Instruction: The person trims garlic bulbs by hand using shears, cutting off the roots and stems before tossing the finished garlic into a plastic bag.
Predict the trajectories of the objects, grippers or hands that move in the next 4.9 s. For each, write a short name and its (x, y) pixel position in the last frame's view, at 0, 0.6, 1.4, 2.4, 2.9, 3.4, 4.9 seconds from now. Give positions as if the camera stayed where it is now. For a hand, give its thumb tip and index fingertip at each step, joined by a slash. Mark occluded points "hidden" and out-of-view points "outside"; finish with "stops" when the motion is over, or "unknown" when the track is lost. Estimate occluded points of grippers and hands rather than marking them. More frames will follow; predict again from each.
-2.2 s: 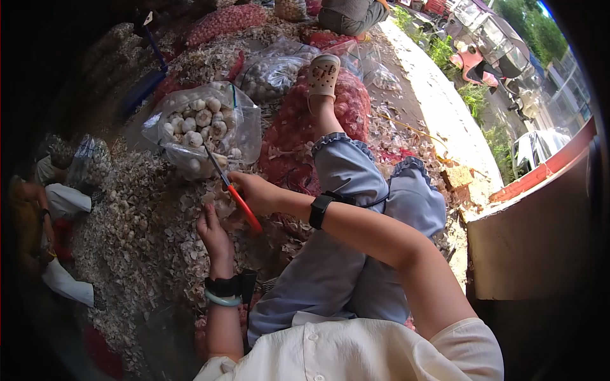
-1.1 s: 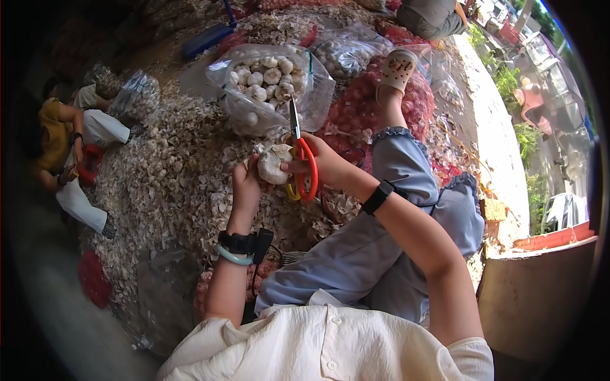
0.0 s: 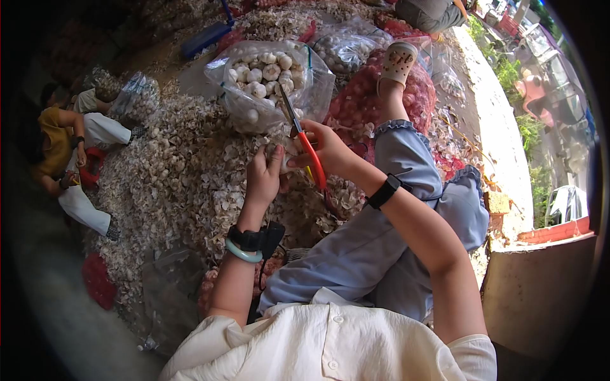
left hand: (279, 145)/(283, 156) (260, 143)/(271, 150) (294, 165)/(285, 138) (265, 156)/(274, 147) (275, 151)/(285, 150) (259, 156)/(273, 153) (265, 150)/(268, 156)

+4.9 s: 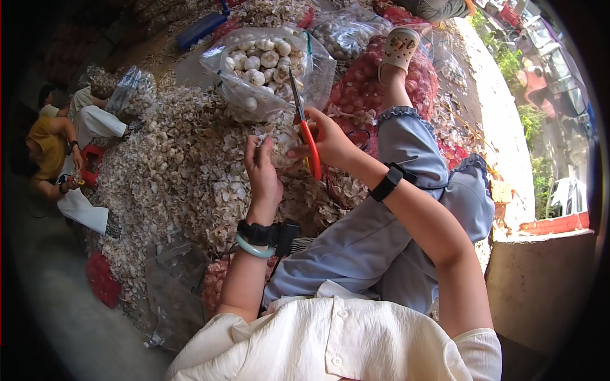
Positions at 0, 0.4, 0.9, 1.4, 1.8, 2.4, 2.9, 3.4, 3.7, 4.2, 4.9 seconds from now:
red and yellow handled shears: (304, 126) (306, 121) (296, 138) (301, 130) (298, 134) (306, 125) (311, 121) (314, 115) (318, 108) (310, 116) (313, 115)
white garlic bulb: (283, 151) (289, 147) (287, 163) (287, 157) (283, 162) (287, 153) (285, 154) (291, 141) (290, 137) (287, 147) (287, 150)
left hand: (265, 139)/(268, 145) (266, 140)/(263, 132) (270, 136)/(266, 140) (277, 146)/(277, 144) (271, 141)/(277, 149) (262, 151)/(270, 148) (261, 144)/(274, 155) (282, 149)/(271, 166) (275, 148)/(280, 157) (270, 149)/(276, 155) (264, 142)/(275, 147)
right hand: (290, 155)/(294, 122) (294, 153)/(300, 119) (293, 170)/(291, 127) (293, 161)/(294, 121) (292, 169)/(288, 122) (292, 157)/(297, 120) (292, 148)/(299, 114) (293, 143)/(302, 109) (298, 137)/(306, 103) (294, 147)/(302, 117) (295, 145)/(301, 115)

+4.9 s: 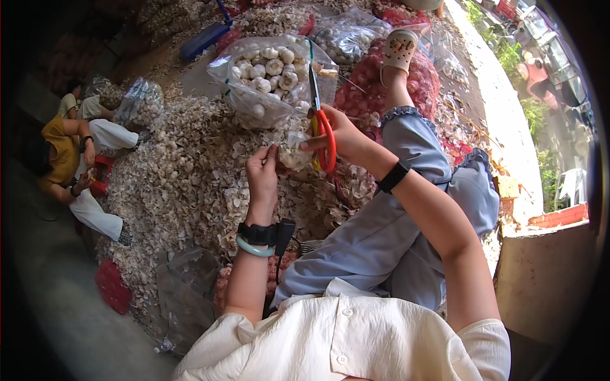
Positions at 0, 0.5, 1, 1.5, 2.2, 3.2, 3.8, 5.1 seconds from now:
red and yellow handled shears: (318, 118) (321, 118) (323, 118) (310, 132) (312, 135) (321, 131) (322, 128) (313, 123)
white garlic bulb: (295, 152) (296, 151) (293, 136) (290, 154) (289, 158) (295, 134) (297, 130) (300, 143)
left hand: (273, 146)/(283, 150) (284, 150)/(291, 149) (295, 140)/(297, 157) (291, 164)/(282, 172) (279, 154)/(283, 163) (274, 133)/(294, 129) (290, 140)/(293, 135) (283, 137)/(288, 129)
right hand: (302, 147)/(306, 118) (301, 143)/(310, 118) (304, 132)/(311, 118) (303, 164)/(299, 132) (301, 158)/(295, 134) (305, 130)/(300, 132) (311, 122)/(304, 131) (299, 157)/(310, 115)

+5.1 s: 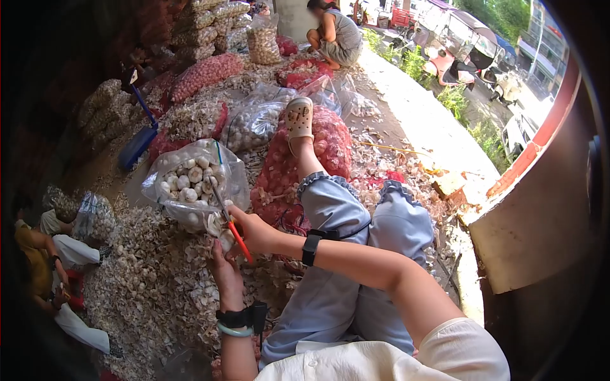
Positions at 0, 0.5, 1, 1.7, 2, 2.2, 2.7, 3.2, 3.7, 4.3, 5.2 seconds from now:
red and yellow handled shears: (231, 224) (236, 228) (234, 243) (233, 253) (234, 253) (234, 253) (235, 255) (235, 245) (235, 252) stops
white garlic bulb: (227, 242) (212, 253) (185, 260) (196, 265) (195, 264) (195, 260) (207, 257) (193, 263) (197, 261) (201, 264) (208, 257)
left hand: (212, 241)/(217, 232) (192, 246)/(198, 239) (190, 262)/(182, 248) (195, 270)/(191, 247) (192, 266)/(195, 245) (187, 255)/(195, 243) (191, 251)/(202, 245) (176, 262)/(192, 252) (177, 259)/(194, 248) (181, 256)/(199, 248) (189, 256)/(204, 246)
right hand: (229, 254)/(226, 218) (239, 251)/(234, 222) (248, 273)/(226, 234) (241, 280)/(222, 247) (237, 269)/(226, 245) (236, 262)/(229, 245) (236, 260)/(229, 247) (236, 275)/(231, 235) (237, 282)/(234, 247) (240, 259)/(223, 244) (238, 265)/(231, 244)

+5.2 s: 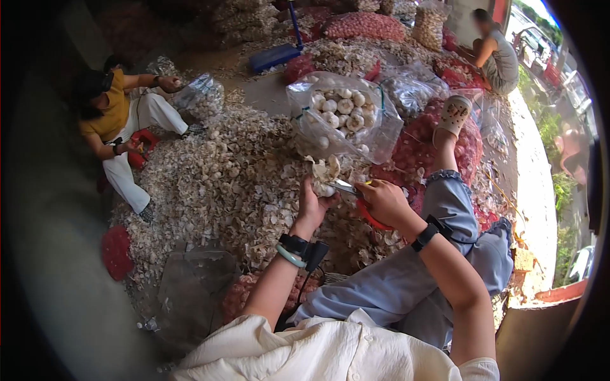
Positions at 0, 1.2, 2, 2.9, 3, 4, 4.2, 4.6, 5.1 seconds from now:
white garlic bulb: (324, 185) (329, 189) (333, 188) (336, 190) (338, 190) (332, 187) (325, 186) (319, 181) (321, 181)
left hand: (307, 173)/(326, 173) (312, 177)/(334, 177) (319, 173)/(339, 176) (319, 175)/(339, 177) (323, 175)/(341, 177) (316, 175)/(334, 177) (309, 176)/(331, 180) (301, 173)/(321, 175) (307, 177)/(321, 170)
right hand: (355, 208)/(359, 186) (362, 204)/(359, 186) (362, 203)/(359, 183) (356, 205)/(361, 184) (359, 202)/(362, 182) (364, 199)/(366, 193) (363, 198)/(367, 193) (351, 207)/(366, 193) (351, 210)/(361, 183)

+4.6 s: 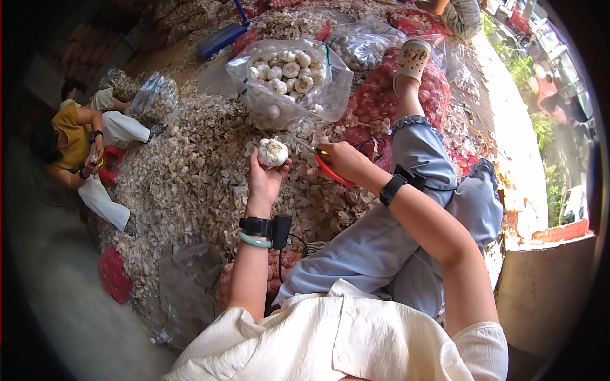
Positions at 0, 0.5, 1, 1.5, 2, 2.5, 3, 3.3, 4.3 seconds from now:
red and yellow handled shears: (319, 155) (318, 156) (316, 155) (314, 159) (320, 155) (322, 152) (318, 144) stops
white garlic bulb: (273, 152) (274, 152) (273, 150) (274, 154) (275, 154) (278, 159) (286, 165) (299, 170) (287, 169)
left hand: (253, 148)/(274, 145) (258, 150)/(272, 140) (257, 147)/(270, 139) (258, 147)/(269, 143) (261, 149)/(266, 141) (267, 150)/(273, 143) (282, 160)/(284, 146) (303, 170)/(300, 151) (278, 159)/(283, 151)
right hand: (309, 172)/(324, 154) (310, 176)/(316, 145) (320, 164)/(320, 150) (319, 165)/(323, 157) (310, 175)/(321, 152) (310, 170)/(323, 140) (311, 159)/(313, 134) stops

